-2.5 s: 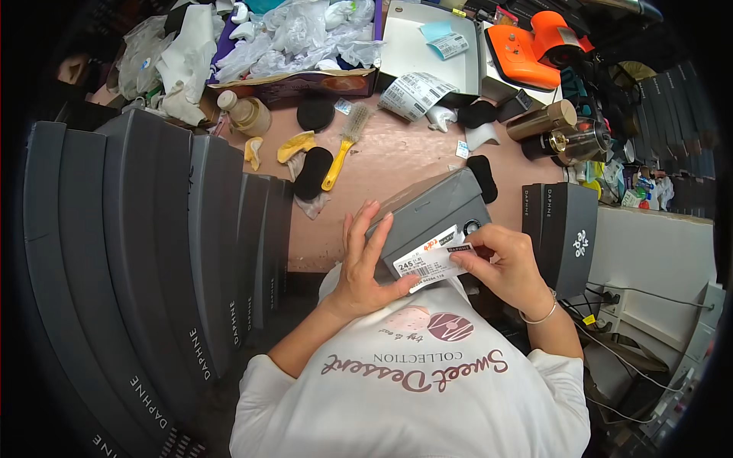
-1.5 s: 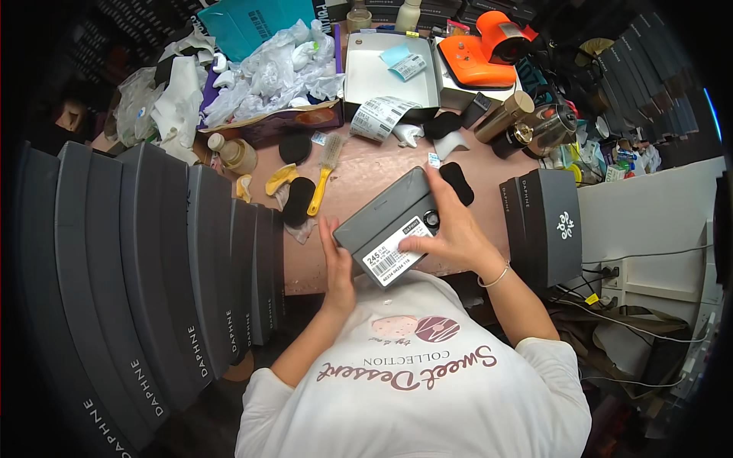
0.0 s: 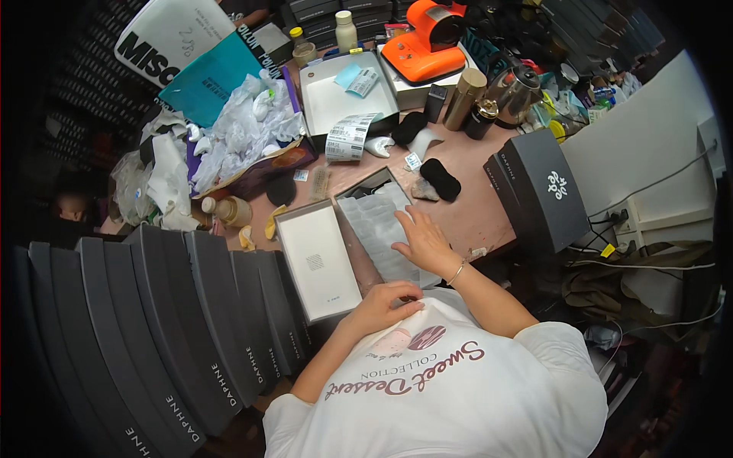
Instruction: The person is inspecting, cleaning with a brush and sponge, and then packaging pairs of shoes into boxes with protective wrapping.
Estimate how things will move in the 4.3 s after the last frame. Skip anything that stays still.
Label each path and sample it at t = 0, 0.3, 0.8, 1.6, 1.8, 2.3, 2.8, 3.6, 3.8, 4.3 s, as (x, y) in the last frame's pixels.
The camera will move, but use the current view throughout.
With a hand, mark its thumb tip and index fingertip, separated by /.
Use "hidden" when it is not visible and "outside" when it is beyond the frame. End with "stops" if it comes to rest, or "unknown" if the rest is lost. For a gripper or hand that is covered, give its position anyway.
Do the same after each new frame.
stack of two dark gray shoeboxes: (539, 192) (539, 192) (539, 192) (532, 184) (529, 185) (502, 188) (520, 244) (432, 448) (425, 434) (443, 404)
left hand: (417, 305)/(417, 290) (435, 301)/(439, 281) (435, 282)/(435, 260) (478, 217)/(473, 186) (514, 195)/(494, 186) (496, 181)/(493, 187) (485, 240)/(494, 230) (456, 457)/(466, 441) (452, 444)/(457, 428) (436, 423)/(439, 414)
right hand: (408, 229)/(407, 219) (424, 253)/(428, 238) (365, 312)/(352, 298) (553, 238)/(548, 230) (562, 227)/(551, 217) (530, 217)/(512, 209) (537, 304)/(542, 281) (429, 457)/(434, 449) (421, 442)/(425, 435) (439, 398)/(438, 409)

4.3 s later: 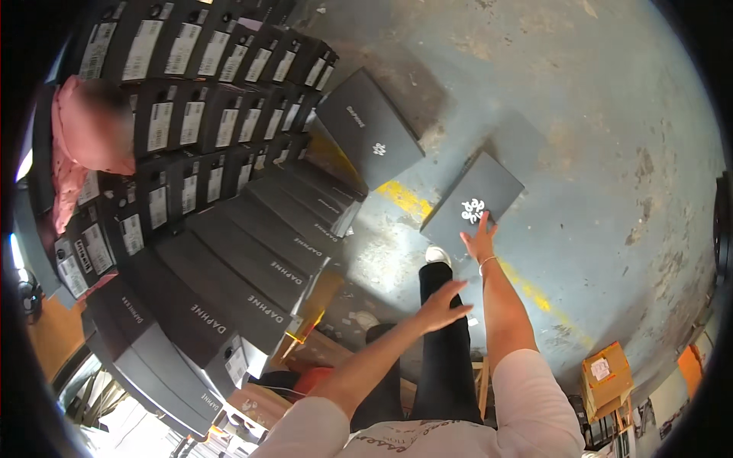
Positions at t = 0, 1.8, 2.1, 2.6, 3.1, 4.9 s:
left hand: (470, 307)/(464, 280) (336, 399)/(330, 360) (324, 412)/(313, 371) (306, 373)/(304, 326) (260, 390)/(285, 360) (289, 446)/(281, 446)
right hand: (460, 233)/(485, 211) (459, 251)/(464, 240) (446, 240)/(449, 230) (458, 199)/(461, 190) (426, 137)/(431, 135) outside

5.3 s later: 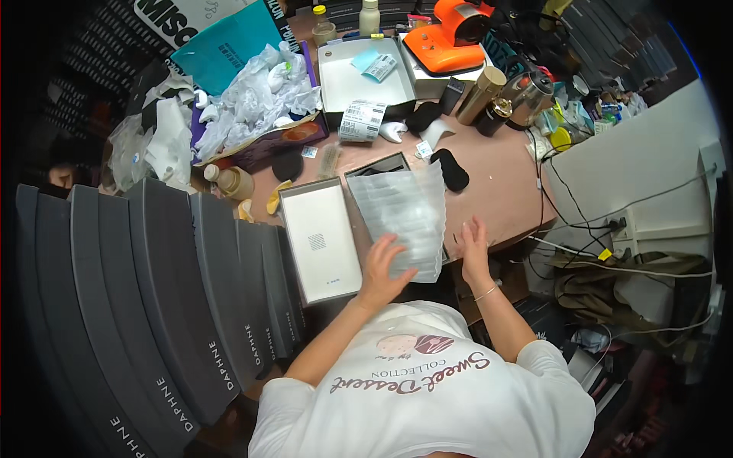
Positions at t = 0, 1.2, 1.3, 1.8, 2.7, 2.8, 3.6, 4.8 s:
translucent white wrapping sheet: (401, 218) (315, 205) (305, 204) stops
black pointed slingback shoe: hidden (406, 199) (409, 197) (367, 262) (358, 224) stops
crumpled white tissue paper: hidden (396, 219) (396, 219) (396, 219) (398, 211) (396, 208) (404, 197) (404, 197)
left hand: (416, 275)/(407, 254) (371, 249)/(376, 223) (356, 222)/(347, 199) (362, 260)/(374, 244) (360, 246)/(358, 223) (359, 245)/(357, 221) (367, 246)/(358, 224) (368, 254)/(358, 224)
right hand: (455, 229)/(460, 220) (416, 189)/(405, 177) (419, 194)/(401, 179) (378, 218)/(373, 202) (389, 201)/(391, 179) (384, 206)/(386, 183) (371, 201)/(372, 194) (355, 204)/(357, 174)

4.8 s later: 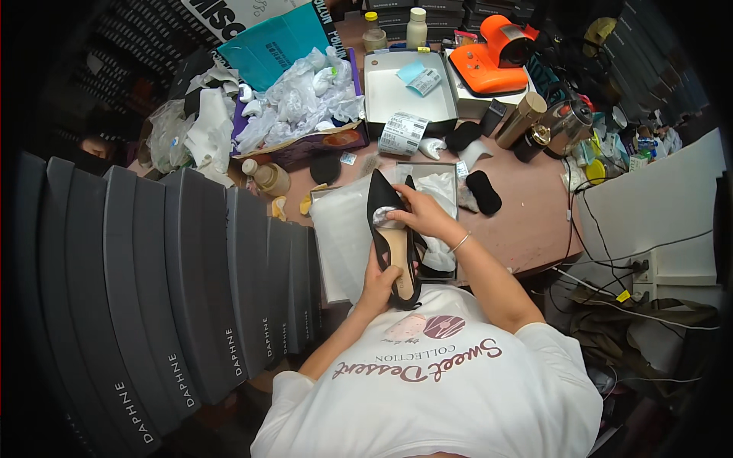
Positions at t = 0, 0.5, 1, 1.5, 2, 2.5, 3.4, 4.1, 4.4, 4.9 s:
black pointed slingback shoe: (392, 238) (343, 231) stops
black pointed slingback shoe: (415, 229) (408, 218) (382, 228) (387, 234) (389, 219) (377, 223) (365, 281) (344, 281) (369, 281) (360, 274)
black oblong sponge: (483, 192) (483, 192) (483, 192) (483, 192) (483, 192) (483, 192) (420, 232) (347, 188) (380, 262) (362, 259)
left hand: (396, 267)/(390, 236) (422, 236)/(413, 227) (374, 223)/(393, 232) (372, 228)/(394, 240) (377, 217)/(391, 219) (359, 200)/(389, 201) (339, 269)/(379, 251) (314, 258)/(349, 248) (349, 250)/(371, 235) (328, 235)/(362, 226)
right hand: (390, 216)/(395, 187) (418, 260)/(421, 251) (445, 212)/(444, 204) (411, 232)/(414, 190) (403, 228)/(408, 187) (434, 211)/(432, 197) (428, 233)/(418, 222) (342, 191)/(334, 185) (372, 261)/(374, 256) (357, 250)/(359, 244)

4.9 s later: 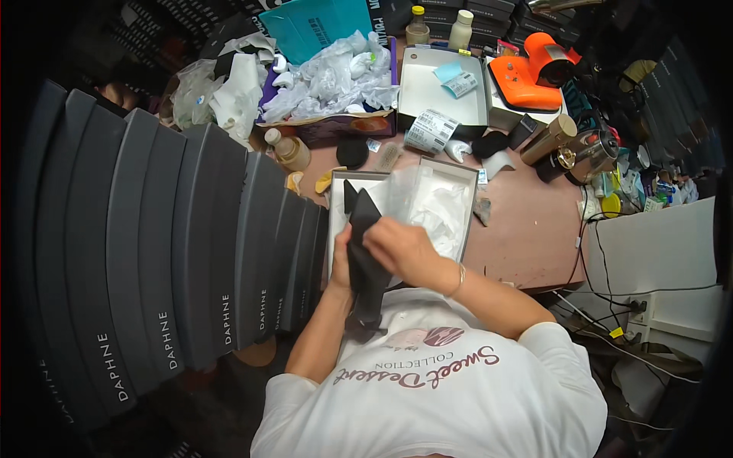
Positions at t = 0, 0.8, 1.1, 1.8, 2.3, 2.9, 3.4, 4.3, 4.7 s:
black pointed slingback shoe: (366, 261) (377, 251) (362, 237) (368, 203) (421, 184) (404, 231) (386, 194) (358, 234) (362, 230)
black oblong sponge: (372, 246) (401, 286) (442, 268) (438, 247) (440, 210) (418, 251) (406, 230) (410, 268) (391, 236)
left hand: (342, 216)/(377, 213) (354, 242)/(401, 246) (383, 227)/(394, 229) (362, 198)/(392, 207) (402, 199)/(411, 184) (406, 231)/(418, 240) (383, 217)/(398, 214) (364, 217)/(385, 212) (371, 218)/(383, 213)
right hand: (369, 237)/(373, 230) (404, 286)/(386, 278) (449, 269)/(438, 261) (446, 258)/(441, 245) (425, 217)/(432, 196) (424, 247)/(409, 212) (421, 244)/(415, 220) (422, 274)/(405, 254) (409, 250)/(398, 242)

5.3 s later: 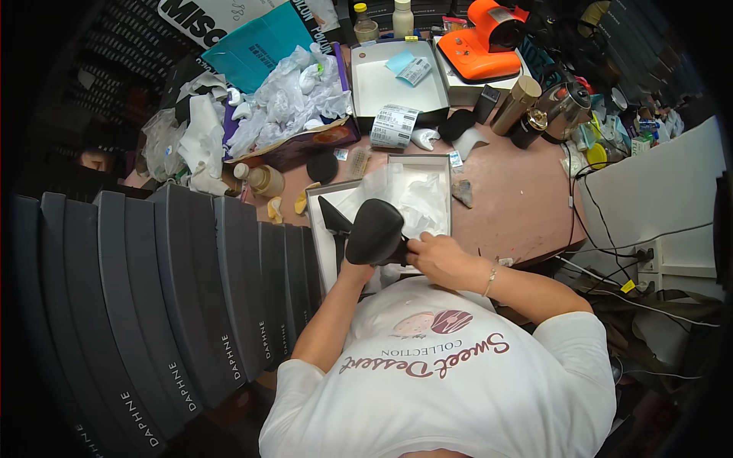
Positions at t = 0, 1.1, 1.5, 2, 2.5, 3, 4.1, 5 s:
black pointed slingback shoe: (337, 226) (353, 233) (354, 255) (357, 246) (361, 272) (352, 269) (312, 291) (358, 282)
black pointed slingback shoe: (377, 235) (395, 211) stops
black oblong sponge: (403, 250) (378, 211) (383, 221) (349, 213) (350, 179) (359, 204) (354, 249) (378, 251)
left hand: (368, 224)/(374, 214) (367, 262)/(355, 252) (375, 241)/(367, 222) (373, 231)/(360, 206) (337, 242)/(384, 238) (332, 229)/(360, 215) (353, 262)/(372, 248) (359, 235)/(376, 237)
right hand: (424, 267)/(418, 260) (361, 227)/(370, 195) (403, 238)/(387, 223) (362, 217)/(347, 207) (368, 190)/(355, 171) (372, 222)/(359, 206) (379, 268)/(360, 238) (397, 274)/(394, 270)

